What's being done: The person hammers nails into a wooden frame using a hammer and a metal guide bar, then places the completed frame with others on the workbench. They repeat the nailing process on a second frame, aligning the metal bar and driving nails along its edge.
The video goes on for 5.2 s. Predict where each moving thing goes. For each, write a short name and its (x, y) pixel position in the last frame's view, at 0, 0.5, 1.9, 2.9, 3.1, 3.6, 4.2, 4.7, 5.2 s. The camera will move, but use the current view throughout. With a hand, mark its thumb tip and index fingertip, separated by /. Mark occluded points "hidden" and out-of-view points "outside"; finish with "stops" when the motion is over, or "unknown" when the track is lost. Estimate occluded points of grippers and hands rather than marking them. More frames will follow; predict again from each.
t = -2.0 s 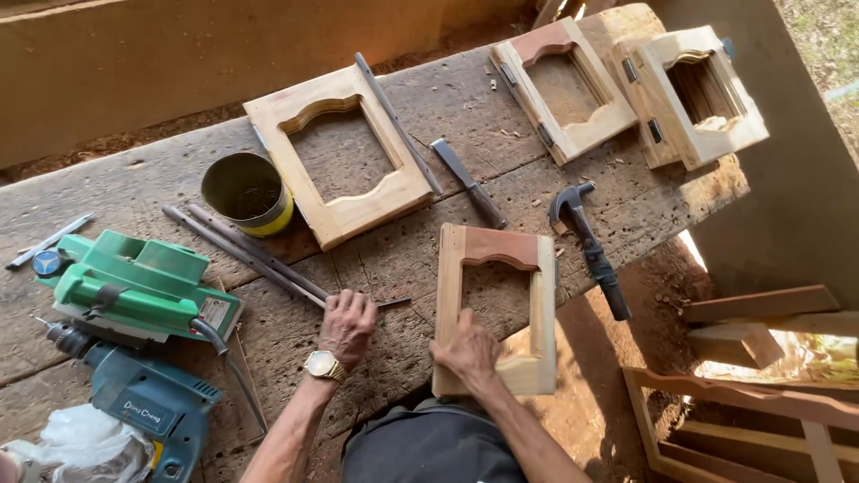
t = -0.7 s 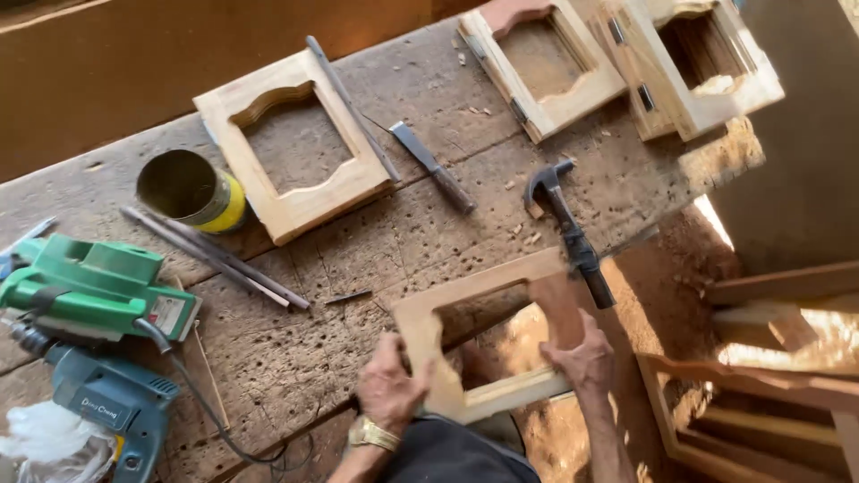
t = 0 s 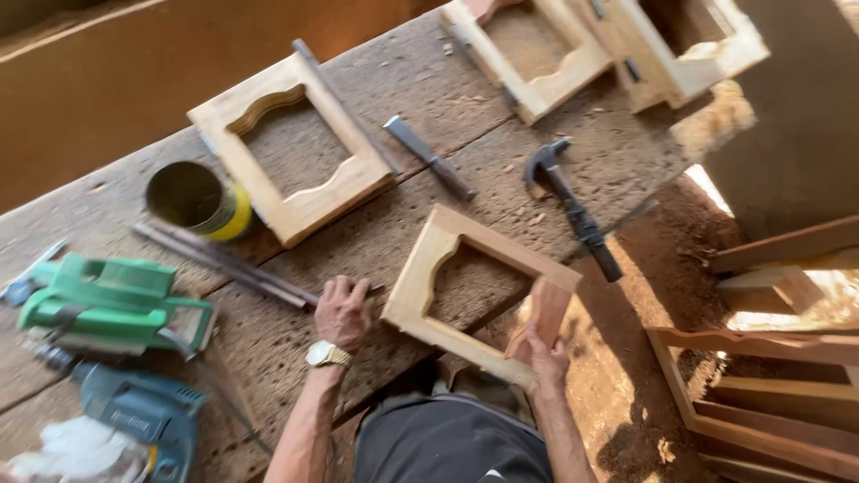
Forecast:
wooden frame with one reddish rail: (481, 295) (479, 293) (431, 255) (467, 265) stops
long dark guide strip: (242, 264) (242, 264) (310, 266) (501, 237) (501, 228) (496, 228) (513, 232) (516, 227) (504, 234)
short dark offcut: (373, 290) (341, 325) stops
left hand: (369, 294)/(364, 279) (301, 298)/(284, 311) (252, 192)/(261, 163) (376, 203)/(349, 211) (201, 229)/(206, 228) (231, 218)/(203, 211) (225, 206)/(221, 200) (375, 284)/(369, 275) (399, 267)/(389, 255)
right hand: (530, 331)/(552, 330) (486, 369)/(503, 386) (393, 322)/(387, 312) (536, 282)/(536, 272) (530, 276)/(532, 261) (513, 274)/(521, 257) (542, 284)/(552, 264) (544, 287)/(558, 269) (531, 293)/(549, 280)

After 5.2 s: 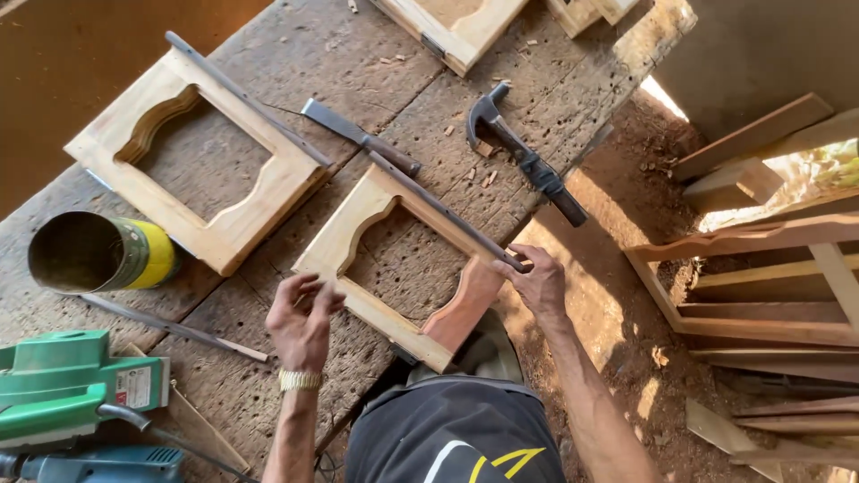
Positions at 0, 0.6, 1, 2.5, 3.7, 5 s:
long dark guide strip: (446, 212) (428, 199) (447, 202) (449, 207) stops
left hand: (327, 285)/(313, 274) (410, 227)/(404, 220) (483, 220)/(488, 214) (464, 223)/(467, 222) (372, 240)/(381, 214) (450, 226)/(451, 223)
right hand: (493, 266)/(511, 246) (489, 279)/(503, 238) (494, 269)/(500, 249) (480, 248)/(479, 233) (484, 258)/(486, 243) (479, 242)/(486, 233)

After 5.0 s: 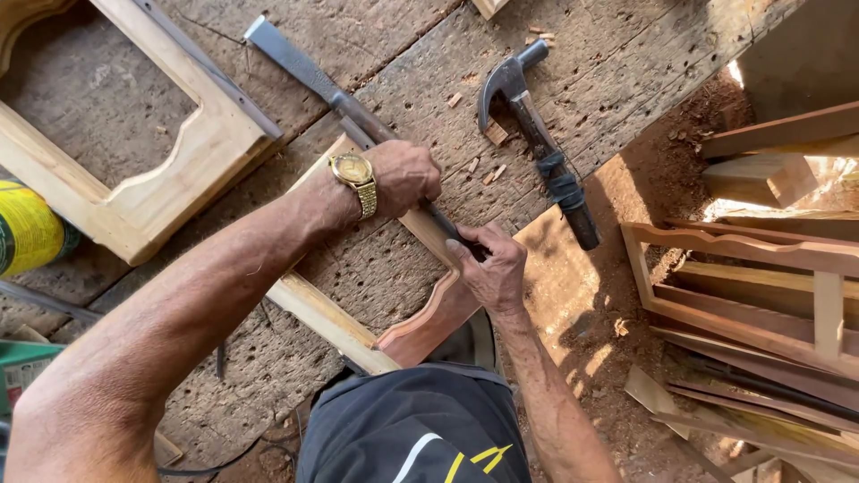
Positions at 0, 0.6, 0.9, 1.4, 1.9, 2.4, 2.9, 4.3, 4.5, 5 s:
claw hammer: (541, 145) (541, 145) (541, 145) (541, 145) (541, 145) (541, 145) (541, 145) (566, 278) (532, 275) (514, 264)
left hand: (415, 203)/(416, 200) (438, 226)/(440, 217) (428, 212)/(439, 207) (432, 208)/(432, 208) (429, 206)/(419, 201) (432, 207)/(429, 206) (424, 197)/(412, 197) (420, 202)/(408, 199) (419, 201)/(413, 203) (413, 200)/(414, 205)
right hand: (445, 241)/(456, 231) (452, 251)/(461, 237) (451, 244)/(460, 230) (454, 240)/(464, 229) (456, 238)/(464, 229) (460, 239)/(469, 232) (464, 236)/(473, 228) (535, 298)/(530, 272) (512, 314)/(535, 268) (499, 302)/(503, 257)

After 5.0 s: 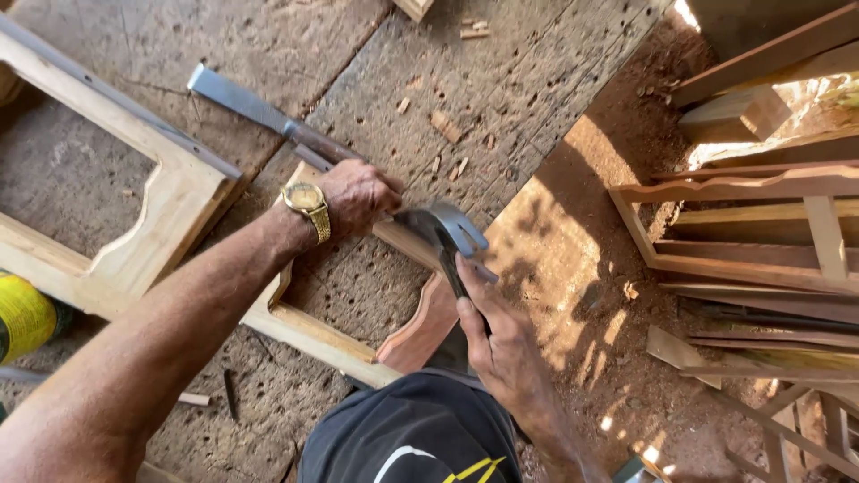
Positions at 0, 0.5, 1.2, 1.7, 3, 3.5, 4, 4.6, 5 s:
wooden frame with one reddish rail: (360, 278) (360, 278) (360, 278) (360, 278) (360, 278) (360, 278) (360, 278) (360, 278) (337, 285)
long dark guide strip: (395, 213) (394, 205) (395, 208) (392, 224) (395, 210) (388, 221) (383, 222) (377, 208) (372, 226)
claw hammer: (459, 268) (481, 268) (452, 260) (456, 281) (475, 277) (481, 305) (503, 319) (503, 176) (503, 176)
left hand: (381, 204)/(382, 209) (380, 208)/(375, 211) (380, 203)/(381, 210) (379, 204)/(375, 208) (378, 210)/(388, 214) (372, 209)/(376, 212) (369, 210)/(377, 217) (380, 227)/(385, 215) (380, 239)/(391, 228)
right hand: (461, 305)/(460, 258) (476, 319)/(486, 275) (455, 310)/(456, 271) (457, 315)/(464, 278) (460, 330)/(476, 297) (458, 349)/(475, 327) (484, 363)/(510, 324) (424, 266)/(443, 233) (427, 270)/(433, 259)

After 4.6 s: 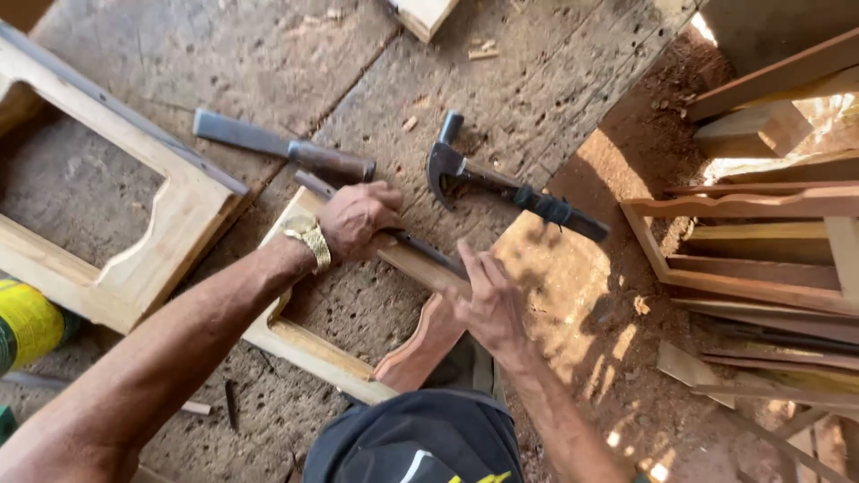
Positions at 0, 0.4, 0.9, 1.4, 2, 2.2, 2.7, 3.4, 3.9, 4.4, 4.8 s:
wooden frame with one reddish rail: (357, 298) (358, 304) (366, 291) (382, 290) (385, 286) (379, 288) (375, 283) (376, 315) (367, 298) (380, 297) (387, 284)
long dark guide strip: (392, 231) (389, 248) (380, 250) (392, 250) (398, 245) (396, 249) (396, 245) (406, 250) (395, 243) (399, 244) (383, 285)
left hand: (396, 249)/(400, 237) (397, 261)/(408, 249) (391, 271)/(406, 250) (407, 277)/(404, 256) (405, 277)/(401, 241) (407, 273)/(401, 242) (407, 267)/(402, 237) (408, 256)/(394, 241) (401, 240)/(399, 240) (396, 253)/(399, 236) (387, 286)/(392, 270)
right hand: (440, 285)/(457, 252) (444, 289)/(449, 278) (437, 294)/(444, 272) (437, 283)/(449, 272) (422, 274)/(433, 255) (426, 269)/(432, 256) (428, 260)/(433, 249) (432, 263)/(437, 257) (423, 257)/(429, 253) (429, 263)/(433, 255) (473, 333)/(471, 301)

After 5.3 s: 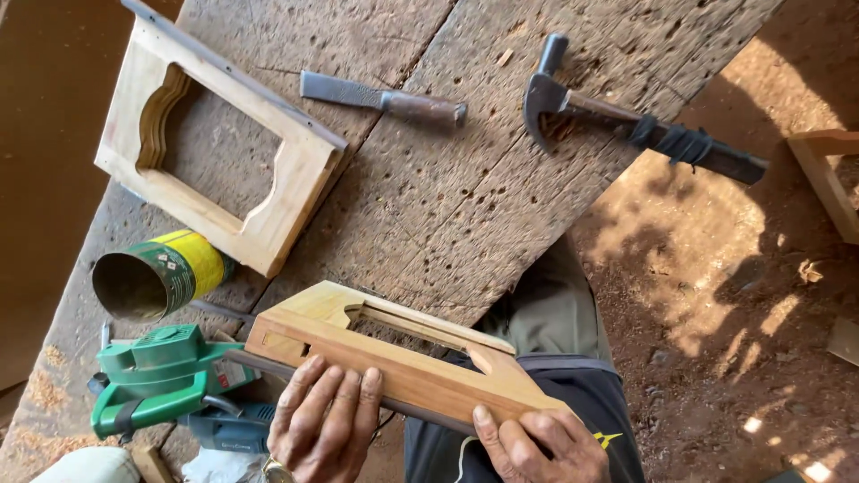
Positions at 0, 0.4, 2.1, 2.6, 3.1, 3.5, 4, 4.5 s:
wooden frame with one reddish rail: (400, 356) (403, 356) (366, 324) stops
long dark guide strip: (383, 401) (380, 414) (428, 255) (418, 243) (418, 240) (416, 251) (416, 251) (446, 258)
claw hammer: (628, 123) (628, 123) (628, 123) (628, 123) (628, 123) (628, 123) (628, 123) (539, 237)
left hand: (370, 376)/(380, 374) (368, 382)/(376, 389) (139, 286)/(138, 286) unknown
right hand: (495, 408)/(475, 409) (495, 418)/(472, 422) (459, 323)/(464, 295) (461, 323)/(469, 302) (458, 333)/(467, 301) (394, 382)/(388, 369) (436, 342)/(439, 331) (545, 261)/(564, 228)

